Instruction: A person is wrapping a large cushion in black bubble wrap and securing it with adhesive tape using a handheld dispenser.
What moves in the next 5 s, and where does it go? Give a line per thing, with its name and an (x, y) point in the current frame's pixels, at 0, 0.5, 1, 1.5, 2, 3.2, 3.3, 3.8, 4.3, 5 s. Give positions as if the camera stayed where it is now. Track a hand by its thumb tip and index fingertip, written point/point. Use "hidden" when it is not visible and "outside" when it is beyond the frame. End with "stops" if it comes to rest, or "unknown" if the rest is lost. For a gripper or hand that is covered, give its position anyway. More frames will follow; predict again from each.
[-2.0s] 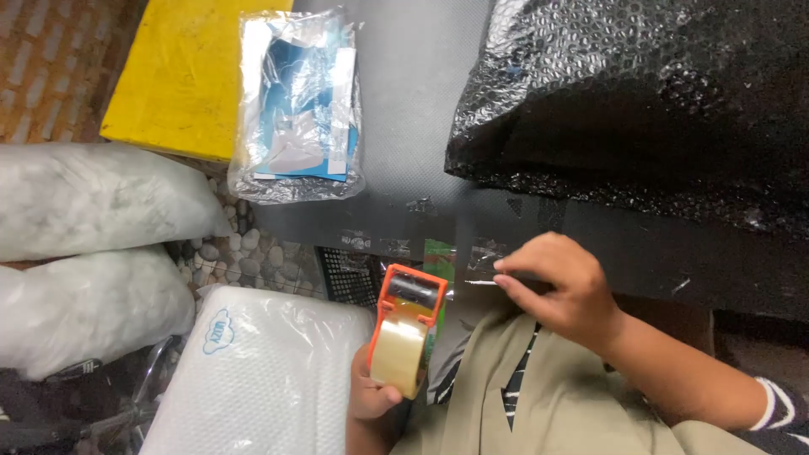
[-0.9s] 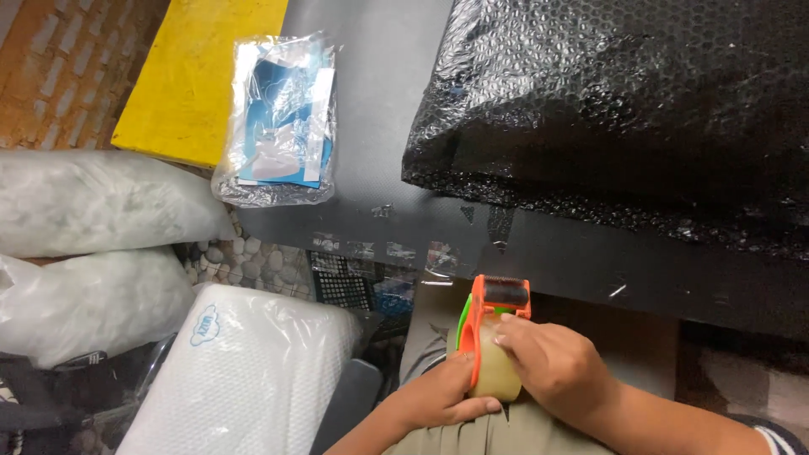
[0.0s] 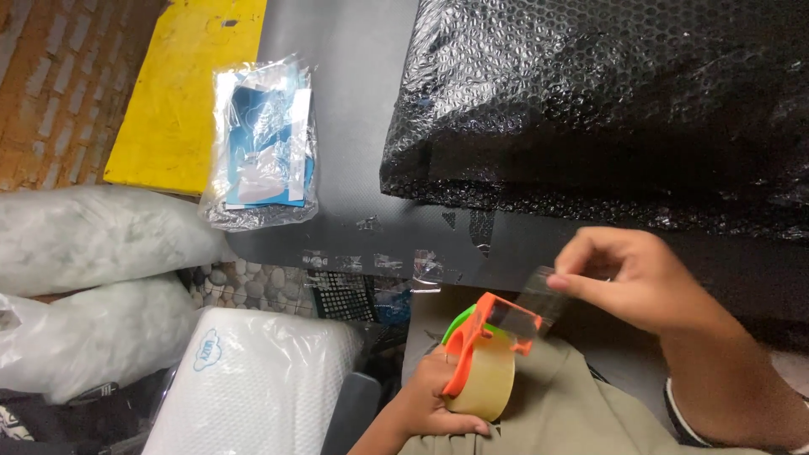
orange and green tape dispenser with roll: (487, 358) (481, 364) (475, 377) (384, 354) (346, 348) (376, 363) (385, 365) (411, 368) (417, 364) (417, 373)
strip of clear tape: (544, 293) (517, 294) (516, 324) (498, 306) (466, 285) stops
left hand: (490, 433)/(466, 404) (470, 420)/(471, 410) (470, 432)/(455, 412) (397, 409)/(400, 388) (360, 404)/(374, 377) (404, 419)/(411, 398) (405, 429)/(421, 398) (414, 438)/(418, 425) (417, 435)/(427, 409) outside/(407, 417)
right hand: (550, 283)/(568, 283) (500, 270)/(532, 273) (504, 310)/(533, 318) (502, 296)/(515, 295) (463, 278)/(477, 272) (369, 339)/(361, 336) (376, 330)/(379, 346) (387, 351)/(409, 351) (414, 343)/(440, 350) (440, 281)/(473, 277)

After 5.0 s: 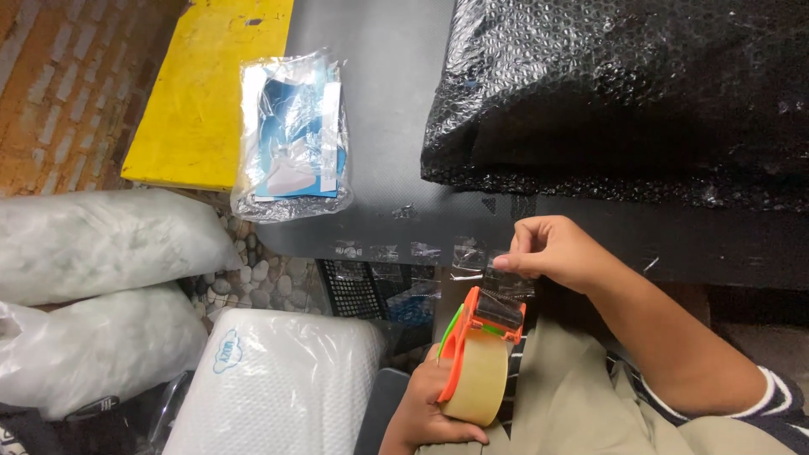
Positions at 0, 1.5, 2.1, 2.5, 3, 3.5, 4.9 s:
orange and green tape dispenser with roll: (480, 358) (484, 374) (455, 356) (457, 352) (470, 349) (469, 343) (456, 338)
strip of clear tape: (508, 281) (548, 275) (541, 295) (539, 301) (551, 294) hidden (548, 287)
left hand: (488, 443)/(471, 404) (497, 443)/(479, 417) (471, 425)/(454, 404) (473, 420)/(460, 395) (484, 415)/(468, 392) (482, 404)/(468, 389) (464, 396)/(449, 386)
right hand: (496, 265)/(532, 260) (559, 273)/(577, 285) (547, 311)/(565, 323) (563, 318)/(552, 316) (559, 317)/(565, 311) (619, 286)/(609, 278) (558, 295)/(563, 285)

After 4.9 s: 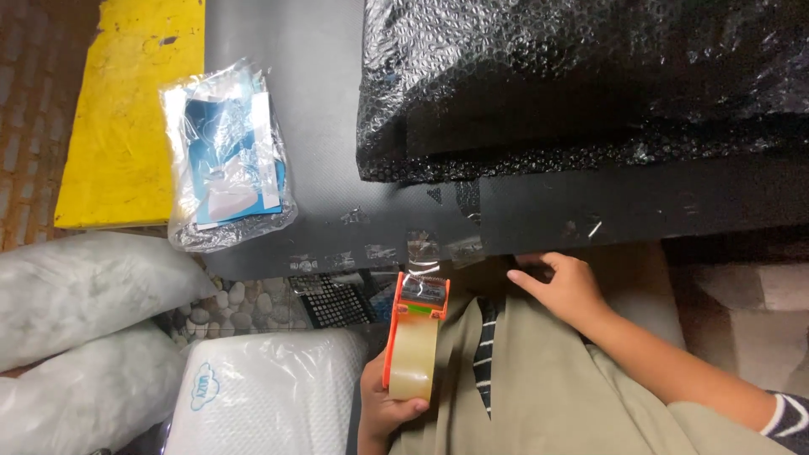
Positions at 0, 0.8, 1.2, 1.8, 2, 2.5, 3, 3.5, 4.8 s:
orange and green tape dispenser with roll: (415, 339) (424, 342) (422, 342) (419, 343) (418, 343) (411, 348) (405, 350) (358, 327) (285, 158)
cushion in black bubble wrap: (579, 81) (579, 81) (579, 81) (579, 81) (579, 81) (579, 81) (579, 81) (579, 81) (611, 0)
strip of clear tape: (503, 268) (487, 272) (489, 271) (491, 287) (503, 289) (520, 262) (516, 257) (533, 264) (531, 272)
left hand: (427, 398)/(415, 388) (436, 401)/(425, 388) (433, 406)/(425, 390) (430, 406)/(424, 394) (430, 407)/(427, 385) (419, 412)/(426, 376) (405, 419)/(401, 364) (367, 417)/(349, 375) (577, 163)/(589, 130)
right hand: (513, 275)/(518, 264) (499, 280)/(495, 279) (506, 277)/(497, 283) (500, 304)/(504, 305) (515, 304)/(506, 307) (532, 258)/(478, 232) (518, 257)/(523, 220) (539, 246)/(540, 220) (602, 134)/(625, 106)

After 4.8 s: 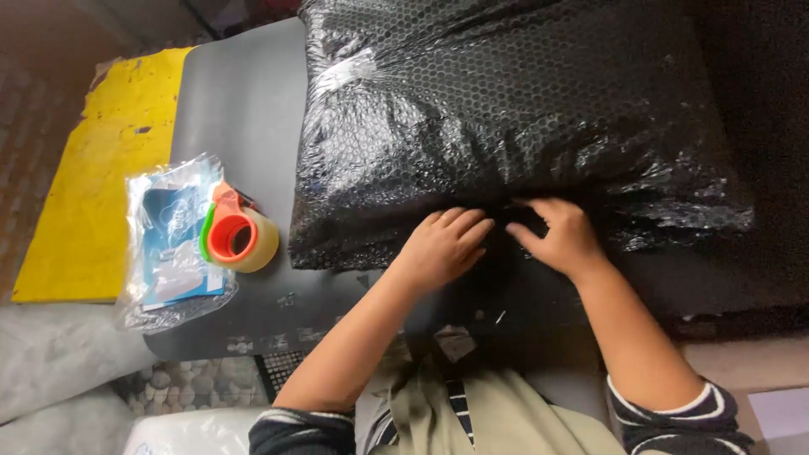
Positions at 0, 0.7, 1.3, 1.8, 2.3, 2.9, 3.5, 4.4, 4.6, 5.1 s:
cushion in black bubble wrap: (512, 114) (501, 115) (504, 107) (504, 105) (500, 100) (466, 94) (435, 97) (442, 99) (452, 92) (508, 100)
strip of clear tape: (240, 346) (240, 346) (240, 346) (240, 346) (240, 346) (240, 346) (240, 346) (178, 384) (236, 364) (485, 223)
left hand: (484, 249)/(489, 223) (471, 241)/(475, 207) (470, 181)/(469, 184) (471, 182)/(468, 177) (467, 180)/(464, 169) (419, 210)/(408, 195) (244, 370)/(262, 360) (186, 403)/(192, 407) (245, 365)/(240, 376) (484, 218)/(465, 212)
right hand: (502, 226)/(519, 204) (506, 205)/(506, 206) (505, 175)/(510, 182) (520, 174)/(520, 171) (519, 173)/(486, 171) (499, 191)/(478, 180) (503, 190)/(481, 181) (499, 188)/(480, 180) (507, 188)/(476, 177) (510, 184)/(516, 146)

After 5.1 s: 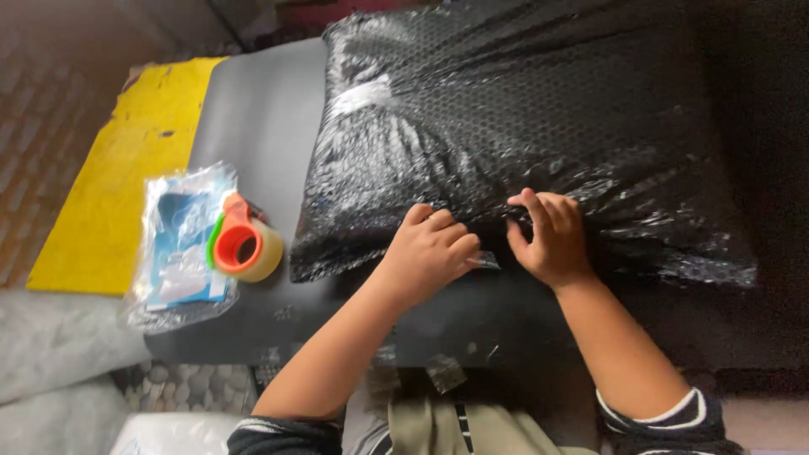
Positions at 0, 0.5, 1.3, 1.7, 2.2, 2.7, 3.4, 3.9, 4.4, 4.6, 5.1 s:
cushion in black bubble wrap: (518, 136) (525, 132) (536, 131) (535, 128) (558, 148) (542, 142) (539, 141) (537, 131) (511, 125) (493, 122) (463, 132)
strip of clear tape: (484, 260) (498, 216) (485, 215) hidden hidden hidden hidden hidden hidden hidden hidden
left hand: (484, 254)/(466, 246) (481, 226)/(488, 199) (380, 187)/(349, 157) (364, 200)/(318, 171) (369, 274)/(340, 233) (347, 319)/(350, 303) (395, 294)/(402, 275) (367, 262)/(362, 256) (365, 254)/(348, 256) (275, 284)/(269, 286) (272, 387)/(287, 380)
right hand: (514, 221)/(521, 186) (512, 222)/(523, 186) (490, 228)/(487, 201) (480, 234)/(479, 202) (537, 228)/(536, 202) (409, 294)/(399, 288) (393, 290)/(406, 298) (384, 256)/(385, 223) (377, 238)/(382, 245) (380, 234)/(378, 244) (381, 238)/(375, 244)

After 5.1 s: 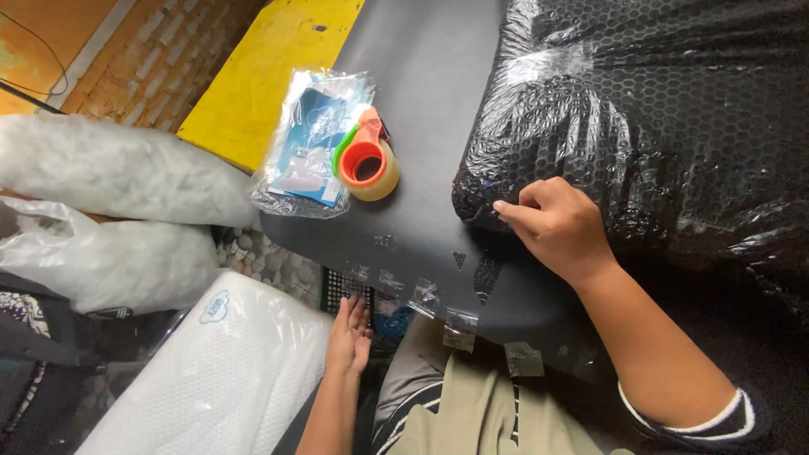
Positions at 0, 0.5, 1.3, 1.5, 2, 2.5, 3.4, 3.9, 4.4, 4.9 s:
cushion in black bubble wrap: (670, 120) (669, 119) (671, 114) (686, 117) (752, 124) (770, 116) (767, 113) (765, 113) (766, 119) (766, 130)
strip of clear tape: (358, 279) (355, 282) (317, 286) (312, 297) (472, 228) (487, 196) (488, 193) (489, 193) (481, 194) hidden
left hand: (344, 299)/(356, 297) (355, 295)/(357, 294) (307, 294)/(309, 291) (315, 298)/(311, 308) (485, 236)/(472, 224) (491, 213)/(477, 180) (491, 196)/(488, 191) (493, 187)/(489, 173) (479, 195)/(468, 172) (496, 231)/(480, 178)
right hand: (510, 207)/(501, 211) (508, 209)/(501, 210) (506, 207)/(500, 209) (505, 208)/(499, 209) (505, 211)/(506, 211) (511, 208)/(504, 200) (501, 211)/(497, 204) (503, 207)/(497, 192) (502, 214)/(493, 184) (604, 218)/(609, 194)

